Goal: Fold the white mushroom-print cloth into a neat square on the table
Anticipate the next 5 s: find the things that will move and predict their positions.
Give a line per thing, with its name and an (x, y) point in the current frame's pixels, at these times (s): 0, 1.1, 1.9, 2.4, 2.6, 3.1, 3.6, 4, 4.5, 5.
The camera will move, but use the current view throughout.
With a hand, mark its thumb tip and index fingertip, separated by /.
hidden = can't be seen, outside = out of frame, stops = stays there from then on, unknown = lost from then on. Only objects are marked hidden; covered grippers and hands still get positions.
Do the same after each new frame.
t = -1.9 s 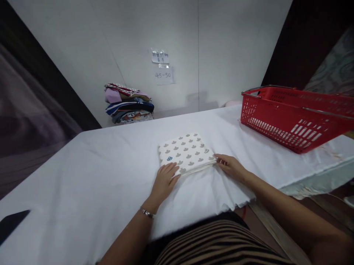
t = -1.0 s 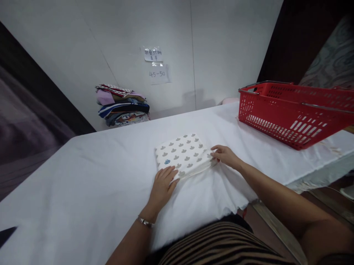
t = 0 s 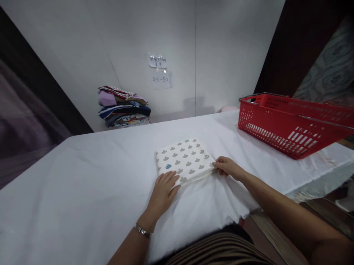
left hand: (178, 186)/(180, 177) (179, 173)/(175, 164) (163, 146)/(156, 145) (175, 149)/(168, 144) (176, 149)/(168, 144) (178, 158)/(172, 152) (175, 180)/(174, 169) (173, 179)/(174, 170) stops
right hand: (212, 163)/(216, 165) (193, 157)/(193, 149) (193, 141)/(195, 137) (183, 147)/(185, 140) unknown

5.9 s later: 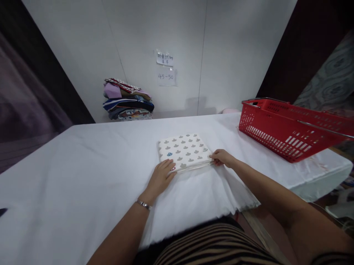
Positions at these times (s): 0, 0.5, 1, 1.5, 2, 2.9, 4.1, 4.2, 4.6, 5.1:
left hand: (175, 172)/(176, 165) (173, 172)/(175, 165) (173, 173)/(176, 166) (175, 173)/(176, 168) (174, 170)/(178, 168) (175, 149)/(176, 146) (177, 156)/(173, 149) (176, 155)/(173, 150) (177, 163)/(177, 159) (168, 177)/(170, 171)
right hand: (207, 156)/(213, 157) (208, 155)/(209, 152) (195, 160)/(193, 151) (196, 152)/(195, 148) (194, 151)/(195, 145) (182, 144)/(185, 138) (196, 149)/(198, 143) (196, 149)/(197, 143) (197, 158)/(194, 151) (201, 165)/(194, 161)

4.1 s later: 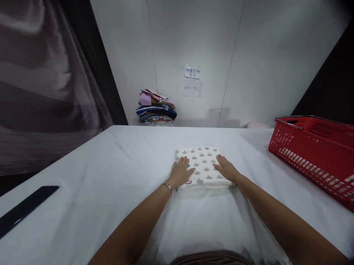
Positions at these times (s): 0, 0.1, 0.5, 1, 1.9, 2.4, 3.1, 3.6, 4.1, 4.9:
left hand: (193, 169)/(190, 160) (193, 168)/(190, 161) (193, 177)/(193, 171) (182, 190)/(185, 184) (197, 187)/(198, 183) (194, 179)/(197, 182) (184, 152)/(178, 152) (176, 154)/(169, 150) (189, 159)/(182, 152) (192, 166)/(186, 158)
right hand: (215, 165)/(217, 157) (214, 165)/(216, 157) (215, 176)/(212, 167) (219, 185)/(211, 178) (205, 194)/(197, 180) (222, 185)/(218, 172) (219, 160)/(221, 153) (212, 158)/(211, 150) (200, 156)/(203, 149) (205, 164)/(206, 157)

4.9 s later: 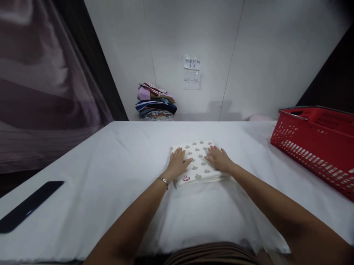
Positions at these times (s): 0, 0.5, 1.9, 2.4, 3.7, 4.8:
left hand: (192, 160)/(186, 152) (193, 178)/(192, 168) (185, 183)/(188, 178) (185, 182)/(188, 177) (183, 184)/(185, 177) (185, 183)/(188, 180)
right hand: (206, 158)/(207, 151) (219, 159)/(215, 155) (232, 169)/(235, 175) (230, 171)/(235, 178) (227, 170)/(232, 174) (202, 176)/(201, 161)

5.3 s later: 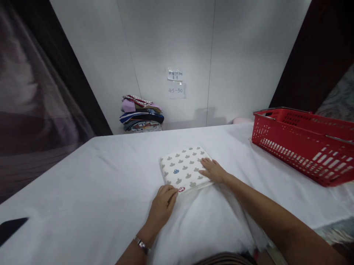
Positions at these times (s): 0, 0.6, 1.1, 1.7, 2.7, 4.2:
left hand: (176, 193)/(180, 193) (186, 173)/(181, 164) (187, 174)/(181, 165) (180, 159)/(173, 154) (171, 154)/(170, 157) (178, 184)/(175, 175)
right hand: (199, 172)/(199, 162) (192, 160)/(194, 152) (188, 155)/(190, 147) (189, 155)/(192, 149) (195, 151)/(198, 146) (203, 169)/(200, 161)

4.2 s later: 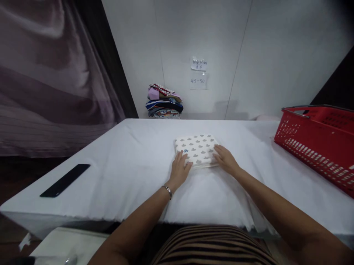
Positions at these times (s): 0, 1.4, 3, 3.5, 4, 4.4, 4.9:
left hand: (190, 163)/(188, 156) (198, 154)/(196, 149) (182, 140)/(178, 137) (194, 159)/(192, 152) (187, 171)/(190, 162) (168, 163)/(168, 157) (166, 162)/(170, 160)
right hand: (214, 155)/(212, 148) (201, 147)/(201, 140) (216, 155)/(222, 145) (201, 150)/(202, 144) (203, 163)/(199, 157) (205, 176)/(198, 167) (206, 177)/(199, 168)

